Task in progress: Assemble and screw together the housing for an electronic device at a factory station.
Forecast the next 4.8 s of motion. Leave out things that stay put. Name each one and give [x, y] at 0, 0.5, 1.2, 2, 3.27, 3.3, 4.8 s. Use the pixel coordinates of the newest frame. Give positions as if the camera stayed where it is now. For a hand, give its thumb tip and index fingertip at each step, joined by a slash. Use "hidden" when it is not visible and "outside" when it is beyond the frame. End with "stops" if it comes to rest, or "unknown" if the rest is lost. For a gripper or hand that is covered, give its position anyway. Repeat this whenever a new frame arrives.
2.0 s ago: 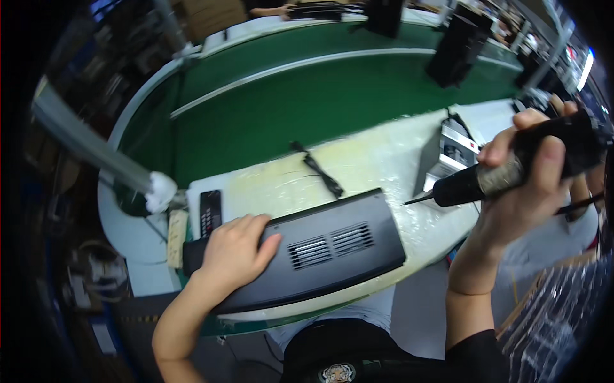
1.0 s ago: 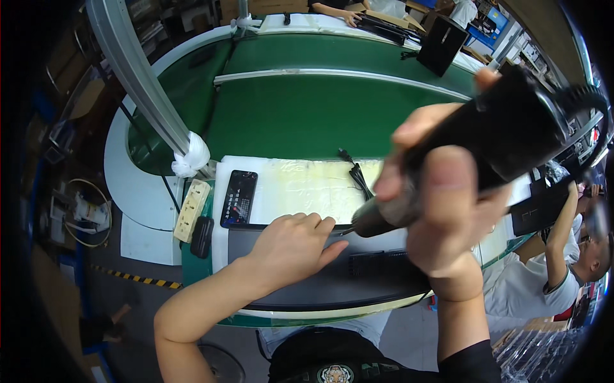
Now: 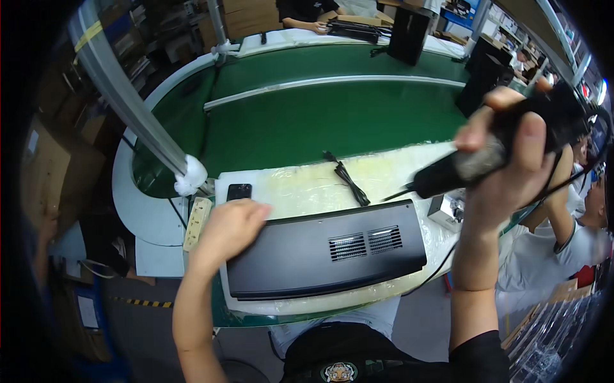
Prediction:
black device housing with vents and power cord: [324, 252] [300, 239] [416, 202] [415, 202] [369, 194] [367, 194] [340, 226]
black electric screwdriver: [494, 148] [504, 180] [576, 94] [525, 39] [505, 190] [504, 186] [381, 78]
left hand: [266, 208]/[258, 217] [184, 151]/[200, 180] [455, 154]/[424, 123] [457, 156]/[428, 129] [351, 100]/[350, 140] [357, 99]/[352, 140] [357, 197]/[330, 186]
right hand: [535, 119]/[532, 72] [501, 167]/[514, 168] unknown

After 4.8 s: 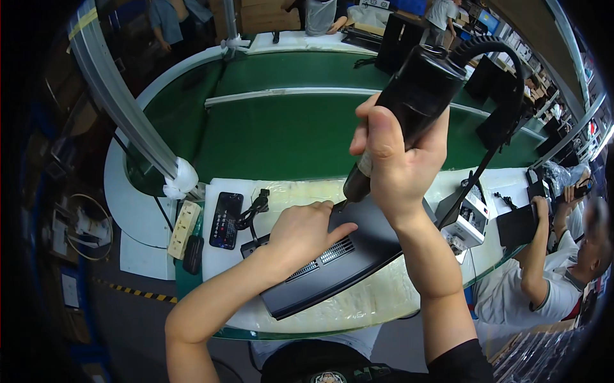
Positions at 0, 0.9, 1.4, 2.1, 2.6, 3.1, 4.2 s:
black device housing with vents and power cord: [331, 257] [342, 243] [355, 242] [338, 269] [334, 268] [343, 257] [355, 246]
black electric screwdriver: [403, 120] [524, 225] [503, 239] [341, 189] [278, 179] [288, 169] [515, 253]
left hand: [352, 230]/[326, 212] [247, 242]/[240, 224] [273, 257]/[268, 232] [287, 258]/[282, 239] [290, 258]/[285, 240] [283, 255]/[280, 236] [283, 256]/[280, 236]
right hand: [373, 107]/[391, 95] [535, 209]/[542, 207] [505, 228]/[509, 226] [336, 199]/[379, 59] [233, 205]/[318, 85] [287, 159]/[333, 62] [568, 255]/[569, 196]

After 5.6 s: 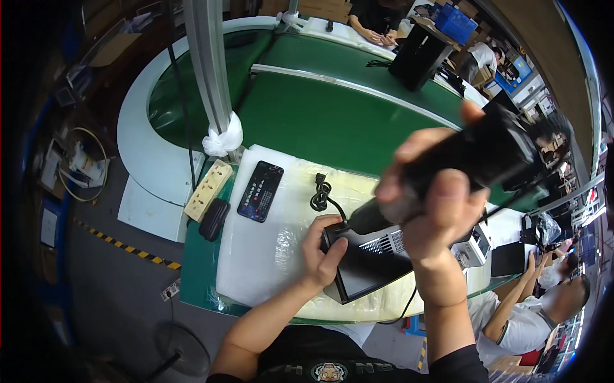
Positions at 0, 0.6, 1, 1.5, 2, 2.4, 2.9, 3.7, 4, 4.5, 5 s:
black device housing with vents and power cord: [384, 257] [389, 200] [469, 177] [484, 128] [478, 113] stops
black electric screwdriver: [441, 172] [456, 271] [407, 279] [405, 278] [416, 263] [422, 260] stops
left hand: [344, 242]/[339, 222] [295, 188]/[312, 192] [386, 178]/[392, 166] [421, 96]/[418, 90] [336, 207]/[341, 209] [339, 208]/[344, 210] [334, 205]/[340, 205] [346, 206]/[350, 207] stops
right hand: [463, 174]/[464, 97] [481, 260]/[474, 239] [420, 266]/[405, 256] [416, 264]/[399, 253] [408, 253]/[411, 249] [406, 229]/[419, 218] [349, 198]/[343, 196] [356, 199]/[348, 193] stops

